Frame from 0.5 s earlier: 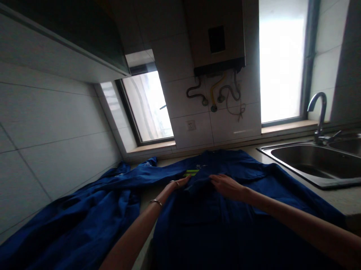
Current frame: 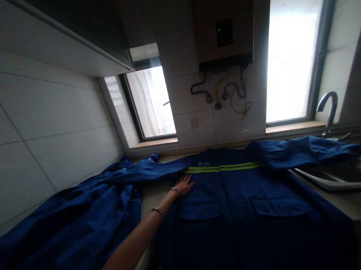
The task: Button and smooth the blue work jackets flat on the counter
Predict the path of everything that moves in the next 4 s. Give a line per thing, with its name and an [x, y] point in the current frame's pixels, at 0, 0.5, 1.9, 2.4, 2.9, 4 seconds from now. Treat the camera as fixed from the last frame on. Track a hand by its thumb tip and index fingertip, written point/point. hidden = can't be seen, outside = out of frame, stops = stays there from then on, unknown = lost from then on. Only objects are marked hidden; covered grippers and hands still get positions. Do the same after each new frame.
blue work jacket with yellow stripes: [231, 202] [231, 203] [238, 205] [239, 208] [240, 209] [229, 201]
left hand: [194, 182]/[191, 176] [194, 182]/[191, 175] [231, 194]/[229, 195] [242, 197]/[237, 192] outside/[264, 246] [220, 167]/[220, 168]

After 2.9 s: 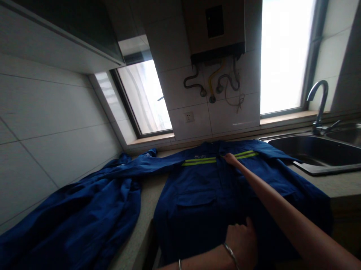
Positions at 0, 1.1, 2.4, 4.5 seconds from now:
blue work jacket with yellow stripes: [231, 195] [223, 189] [222, 185] [223, 190]
left hand: [255, 248]/[251, 224] [214, 159]/[215, 160] [215, 154]/[216, 155] [220, 161]/[219, 165]
right hand: [223, 156]/[224, 160] [221, 159]/[220, 160] [219, 154]/[218, 155] [222, 165]/[221, 166]

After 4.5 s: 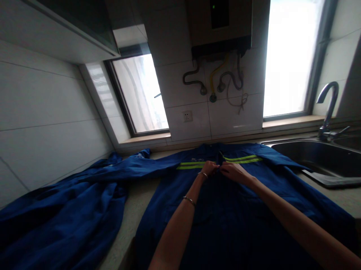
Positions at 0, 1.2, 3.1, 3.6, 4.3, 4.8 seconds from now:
blue work jacket with yellow stripes: [223, 201] [227, 203] [229, 205] [232, 208] [234, 217] [233, 217]
left hand: [219, 167]/[219, 171] [231, 184]/[223, 186] [228, 167]/[221, 174] [230, 178]/[221, 185] [235, 200]/[224, 207] [234, 193]/[224, 204]
right hand: [222, 172]/[221, 173] [225, 166]/[227, 164] [227, 180]/[229, 180] [234, 185]/[235, 180] [240, 206]/[235, 206] [241, 213]/[236, 208]

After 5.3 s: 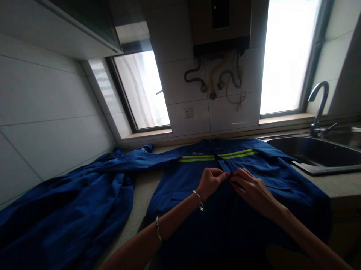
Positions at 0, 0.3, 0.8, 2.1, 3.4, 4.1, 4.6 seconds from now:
left hand: [232, 174]/[228, 183] [233, 171]/[230, 178] [241, 211]/[236, 207] [221, 194]/[234, 206] [228, 192]/[231, 186] [226, 190]/[230, 186] [231, 195]/[230, 193]
right hand: [234, 185]/[232, 187] [237, 182]/[238, 177] [247, 172]/[251, 171] [240, 206]/[239, 202] [239, 197]/[238, 191] [234, 191]/[233, 187] [237, 196]/[237, 194]

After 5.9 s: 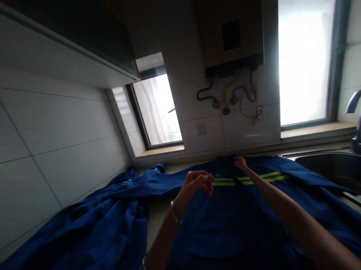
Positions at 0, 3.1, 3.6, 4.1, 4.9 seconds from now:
blue work jacket with yellow stripes: [245, 214] [135, 243] [106, 232] [108, 229] [95, 226]
right hand: [237, 162]/[234, 159] [203, 143]/[208, 144] [189, 176]/[191, 165] [264, 185]/[258, 173] [267, 184]/[266, 185]

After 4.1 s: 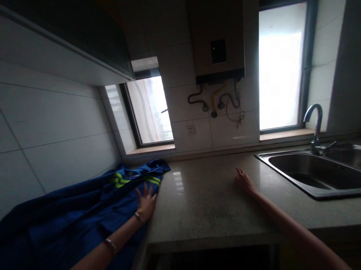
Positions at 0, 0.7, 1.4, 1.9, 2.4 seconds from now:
blue work jacket with yellow stripes: [102, 214] [90, 211] [89, 213] hidden hidden
left hand: [154, 202]/[158, 195] [164, 189]/[162, 184] [199, 197]/[203, 191] unknown
right hand: [238, 178]/[235, 168] [241, 177]/[241, 179] [232, 186]/[227, 182] stops

